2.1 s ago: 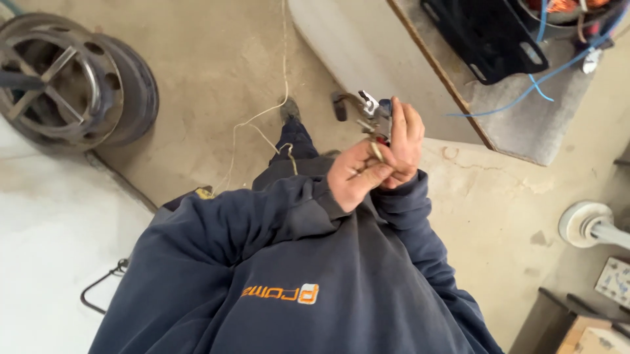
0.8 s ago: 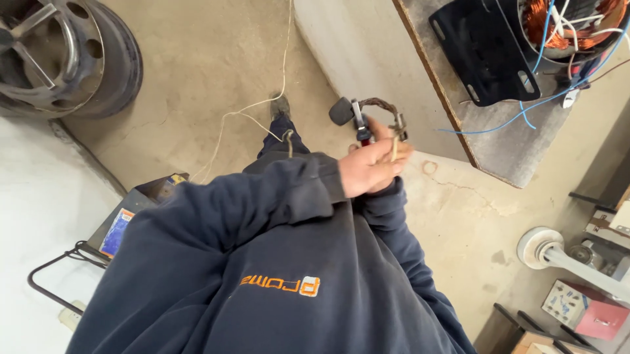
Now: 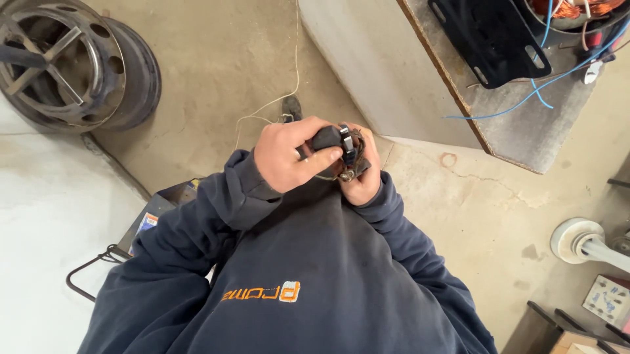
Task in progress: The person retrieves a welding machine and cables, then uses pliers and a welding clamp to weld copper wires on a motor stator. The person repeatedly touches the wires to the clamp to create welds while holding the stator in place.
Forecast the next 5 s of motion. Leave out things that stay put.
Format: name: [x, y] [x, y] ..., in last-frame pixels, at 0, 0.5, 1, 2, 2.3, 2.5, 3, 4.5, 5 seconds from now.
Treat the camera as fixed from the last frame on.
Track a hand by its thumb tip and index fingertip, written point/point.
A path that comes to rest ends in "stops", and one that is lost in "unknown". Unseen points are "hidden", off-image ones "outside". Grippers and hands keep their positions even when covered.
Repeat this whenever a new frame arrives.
welding clamp pliers with carbon electrode and cable: [346, 148] [356, 147] [370, 121] [351, 122] [365, 150] [339, 185] [283, 217] [196, 297] [202, 301]
white power plug with dark cord: hidden hidden hidden hidden hidden hidden hidden [211, 324] [182, 309]
left hand: [337, 157]/[337, 133] [348, 146]/[347, 125] [327, 177]/[329, 161] [385, 182]/[372, 167] [347, 176]/[342, 173] [307, 220]/[302, 217] [245, 282]/[246, 282] [211, 304]/[217, 303] [157, 268]/[144, 273]
right hand: [335, 159]/[344, 129] [348, 156]/[363, 122] [356, 129]/[364, 105] [362, 141]/[369, 122] [351, 174]/[344, 147] [338, 214]/[321, 196] [292, 241]/[272, 224] [204, 319]/[195, 299] [211, 323]/[203, 302]

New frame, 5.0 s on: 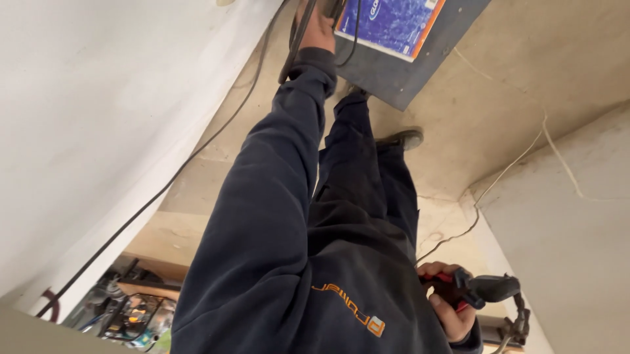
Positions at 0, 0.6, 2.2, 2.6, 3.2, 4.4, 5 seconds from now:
welding clamp pliers with carbon electrode and cable: [467, 289] [474, 283] [469, 282] [477, 285] [474, 289] [462, 296] outside
white power plug with dark cord: [282, 87] outside hidden hidden hidden outside [394, 194]
left hand: [326, 17]/outside [270, 20]/[277, 4] unknown
right hand: [434, 299]/[445, 268] [441, 299]/[450, 265] [435, 293]/[446, 262] [442, 295]/[454, 264] [439, 299]/[452, 268] [427, 309]/[442, 279] outside/[519, 342]

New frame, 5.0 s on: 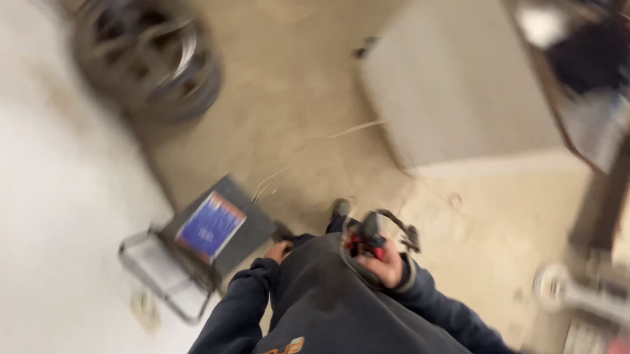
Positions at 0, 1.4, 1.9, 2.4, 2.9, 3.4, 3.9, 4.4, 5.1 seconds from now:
welding clamp pliers with carbon electrode and cable: [369, 239] [608, 148] [612, 101] [609, 79] [616, 119] outside outside outside outside
red and black handled pliers: hidden outside outside outside [563, 24] outside outside outside outside
left hand: [294, 249]/[291, 240] outside outside outside [532, 38]/[546, 25] [624, 49]/outside outside [629, 45]/outside outside
right hand: [365, 261]/[354, 234] [588, 152]/[588, 137] [594, 98]/[597, 90] [599, 75]/[599, 72] [604, 120]/[600, 111] [619, 173]/[618, 157] [622, 169]/[622, 156] [620, 163]/[618, 151] outside/[629, 146]

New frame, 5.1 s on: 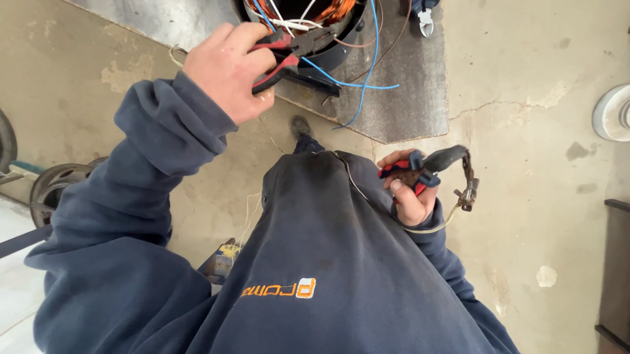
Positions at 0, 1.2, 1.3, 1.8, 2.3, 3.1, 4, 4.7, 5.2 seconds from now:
welding clamp pliers with carbon electrode and cable: [421, 170] [397, 73] [395, 70] [403, 61] [402, 66] [403, 61] [403, 59] [402, 62] [406, 59]
red and black handled pliers: [289, 50] [278, 28] [280, 28] [271, 25] stops
left hand: [265, 88]/[267, 65] [265, 79]/[259, 46] [265, 81]/[263, 43] [275, 55]/[256, 48] [276, 56]/[258, 46] [277, 53]/[253, 52] stops
right hand: [396, 185]/[395, 158] [382, 79]/[401, 47] [380, 74]/[399, 43] [401, 68]/[416, 32] [403, 73]/[415, 32] [406, 71]/[417, 27] [404, 68]/[415, 26] [408, 73]/[417, 27] [414, 70]/[421, 23]

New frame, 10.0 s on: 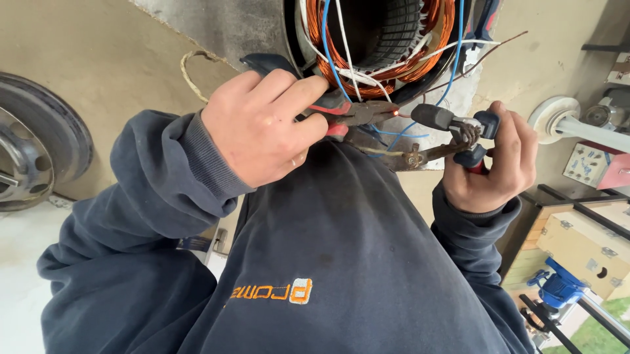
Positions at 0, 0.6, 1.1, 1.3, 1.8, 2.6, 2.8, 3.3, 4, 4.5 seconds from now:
welding clamp pliers with carbon electrode and cable: [468, 131] [461, 130] [460, 130] [462, 129] [467, 123] [466, 115] [472, 114] [496, 106] [482, 100] [487, 100]
red and black handled pliers: [345, 116] [337, 113] [316, 113] [321, 90] [341, 69] [348, 70] [351, 76] [360, 90] stops
left hand: [316, 131]/[307, 126] [318, 137]/[312, 123] [297, 149]/[295, 123] [292, 146]/[300, 102] [301, 153]/[332, 80] [301, 122]/[335, 77] [313, 122]/[325, 88] [337, 118]/[311, 107] [320, 128]/[306, 109] [317, 134]/[309, 107]
right hand: [465, 140]/[498, 108] [463, 139]/[496, 107] [461, 142]/[496, 104] [460, 138]/[492, 107] [466, 135]/[497, 102] [466, 125]/[499, 89] [472, 121]/[505, 89] [500, 112]/[540, 72] [489, 108]/[530, 65] [493, 108]/[532, 67]

